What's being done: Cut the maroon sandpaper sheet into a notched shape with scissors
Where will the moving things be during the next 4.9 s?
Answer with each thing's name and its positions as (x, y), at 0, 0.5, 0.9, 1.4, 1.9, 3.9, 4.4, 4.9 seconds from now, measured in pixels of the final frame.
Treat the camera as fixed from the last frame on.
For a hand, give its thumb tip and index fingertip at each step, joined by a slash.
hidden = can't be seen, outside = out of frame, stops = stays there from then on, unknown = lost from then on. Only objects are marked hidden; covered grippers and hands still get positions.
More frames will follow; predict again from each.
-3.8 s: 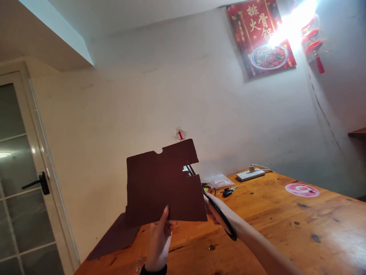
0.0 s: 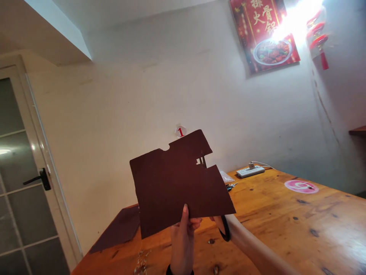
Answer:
notched maroon sandpaper sheet: (176, 183) (176, 183) (168, 178) (163, 175) (152, 175) (160, 178) stops
black-handled scissors: hidden hidden hidden (219, 201) (215, 197) hidden (212, 197) (212, 198)
left hand: (188, 207)/(193, 217) (190, 207)/(194, 217) (178, 205)/(181, 220) (167, 205)/(167, 228) (157, 206)/(153, 227) (159, 205)/(159, 223) (160, 204)/(158, 221) (158, 204)/(155, 224)

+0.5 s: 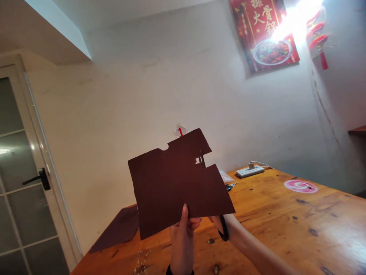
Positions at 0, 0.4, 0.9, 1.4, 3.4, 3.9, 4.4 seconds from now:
notched maroon sandpaper sheet: (176, 183) (168, 178) (162, 175) (152, 175) (160, 178) stops
black-handled scissors: hidden hidden (219, 201) (215, 196) hidden (212, 197) (212, 197)
left hand: (189, 207)/(193, 217) (178, 205)/(181, 220) (167, 205)/(167, 228) (156, 206)/(152, 227) (159, 205)/(159, 223) (160, 204)/(158, 220) (158, 204)/(155, 224)

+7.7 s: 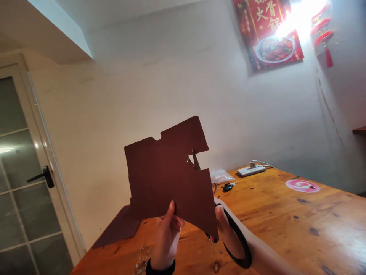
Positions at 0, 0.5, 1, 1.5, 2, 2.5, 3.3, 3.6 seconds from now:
black-handled scissors: (217, 205) (223, 206) (219, 198) (218, 202) (216, 200) (214, 198) stops
left hand: (175, 203)/(175, 221) (178, 204)/(180, 224) (179, 203)/(183, 221) (180, 203)/(182, 218) (174, 202)/(174, 217) (172, 202)/(170, 218) (169, 201)/(169, 219) (164, 201)/(164, 213)
right hand: (212, 207)/(206, 220) (218, 209)/(192, 189) (208, 200)/(197, 195) (201, 201)/(200, 200) unknown

